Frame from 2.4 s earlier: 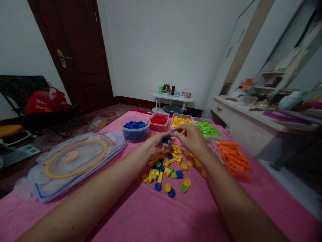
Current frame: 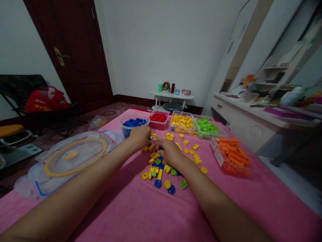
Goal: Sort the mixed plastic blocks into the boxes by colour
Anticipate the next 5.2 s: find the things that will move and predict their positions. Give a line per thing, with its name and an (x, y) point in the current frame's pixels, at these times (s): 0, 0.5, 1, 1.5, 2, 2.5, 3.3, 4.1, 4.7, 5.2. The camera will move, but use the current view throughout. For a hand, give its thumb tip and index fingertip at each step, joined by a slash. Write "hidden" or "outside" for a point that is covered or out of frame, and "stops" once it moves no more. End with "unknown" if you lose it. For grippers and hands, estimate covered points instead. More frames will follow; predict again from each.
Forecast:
handful of blue blocks: hidden (151, 141) (163, 146) (148, 117) hidden hidden hidden hidden hidden hidden
left hand: (148, 143)/(148, 141) (152, 142)/(151, 142) (168, 136)/(171, 139) (145, 106)/(154, 111) (156, 121)/(158, 121) (159, 136)/(162, 135) (157, 148)/(163, 146) (162, 161)/(163, 159) (166, 145)/(165, 147) (166, 145)/(165, 147)
right hand: (160, 152)/(157, 152) (162, 150)/(158, 145) (162, 138)/(161, 136) (167, 134)/(166, 134) (172, 133)/(170, 133) (163, 158)/(156, 157) (172, 154)/(168, 154) (173, 168)/(170, 165) (196, 126)/(198, 127) (180, 156)/(177, 154)

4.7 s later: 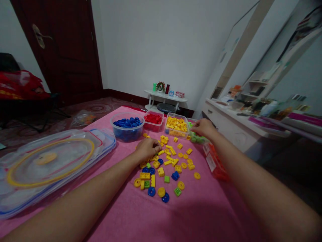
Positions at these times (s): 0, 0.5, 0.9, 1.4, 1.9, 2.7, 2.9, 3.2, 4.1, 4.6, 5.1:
small bunch of blue blocks: hidden hidden hidden hidden (156, 147) hidden hidden hidden hidden hidden (161, 152)
blue wheel block: (151, 192) (151, 192) (151, 192) (151, 192) (151, 192) (151, 192) (151, 192) (151, 192) (151, 192) (167, 183) (164, 151)
blue square block: (175, 176) (175, 176) (173, 167) (162, 157) (161, 141) hidden hidden hidden hidden hidden hidden
left hand: (161, 148)/(159, 150) (161, 148)/(159, 150) (160, 148)/(159, 150) (160, 144)/(157, 151) (161, 126)/(167, 140) (160, 148)/(157, 149) (160, 156)/(161, 155) (164, 159)/(164, 158) (162, 157)/(161, 157) unknown
right hand: (191, 130)/(193, 131) (175, 161)/(172, 159) (173, 169)/(168, 168) (164, 159)/(161, 159) (164, 140)/(162, 132) (178, 169)/(173, 168) (182, 158)/(177, 158) (171, 158)/(168, 155) (174, 157)/(171, 156) (173, 181)/(167, 182) (165, 144)/(165, 141)

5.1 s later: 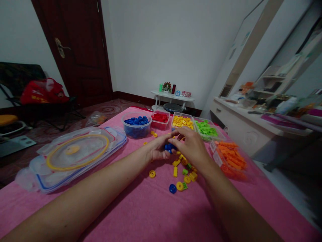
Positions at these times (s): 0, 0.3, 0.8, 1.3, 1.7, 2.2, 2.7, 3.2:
small bunch of blue blocks: (168, 147) (155, 120) hidden hidden hidden hidden hidden hidden
left hand: (179, 136)/(177, 141) (161, 112)/(161, 118) (158, 125)/(159, 124) (160, 147)/(162, 147) (161, 149)/(162, 148) (161, 148)/(162, 147) (174, 138)/(179, 142) (179, 144)/(179, 150)
right hand: (171, 139)/(171, 137) (175, 135)/(173, 136) (178, 141)/(176, 143) (161, 158)/(160, 154) (189, 154)/(187, 154) (193, 167)/(193, 164) (177, 144)/(182, 146) (189, 171)/(188, 167)

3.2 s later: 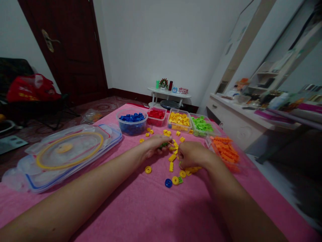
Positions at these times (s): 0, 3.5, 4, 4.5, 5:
blue wheel block: (169, 183) (169, 183) (169, 183) (167, 156) (163, 137)
left hand: (175, 140)/(174, 146) (163, 133)/(163, 141) (163, 135)/(162, 142) (166, 134)/(165, 140) (169, 127)/(172, 133)
right hand: (185, 165)/(183, 162) (210, 104)/(202, 109) (169, 165)/(167, 162) (170, 157)/(168, 158) (170, 135)/(169, 132)

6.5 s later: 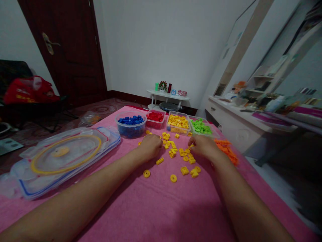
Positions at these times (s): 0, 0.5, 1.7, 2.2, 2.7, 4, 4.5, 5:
handful of yellow blocks: hidden hidden (165, 147) (174, 122) hidden hidden hidden hidden
pile of yellow blocks: (176, 152) (176, 152) (176, 152) (176, 152) (176, 152) (176, 152) (157, 147) (158, 150)
left hand: (160, 146)/(159, 148) (189, 173)/(192, 173) (169, 135)/(174, 140) (178, 118)/(178, 119) (181, 123)/(180, 126) (168, 127)/(169, 133) unknown
right hand: (193, 148)/(189, 145) (193, 153)/(189, 149) (168, 139)/(169, 133) (202, 118)/(200, 118) (184, 138)/(185, 132) (186, 146)/(186, 143) (166, 140)/(167, 138) unknown

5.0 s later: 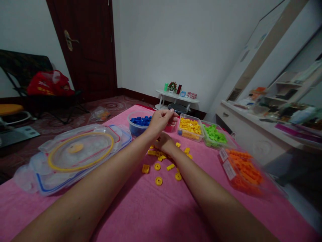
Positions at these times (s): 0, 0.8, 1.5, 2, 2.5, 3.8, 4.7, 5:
pile of yellow blocks: (171, 156) (174, 162) (176, 162) stops
handful of yellow blocks: hidden hidden hidden (179, 148) (181, 141) hidden hidden hidden
a few yellow blocks: hidden hidden hidden hidden hidden hidden (176, 147) (179, 136)
left hand: (176, 108)/(178, 117) (177, 128)/(176, 134) (174, 147)/(177, 143) (170, 148)/(172, 145) (184, 142)/(182, 141) (170, 149)/(170, 148) (166, 153)/(162, 149) (177, 143)/(178, 141)

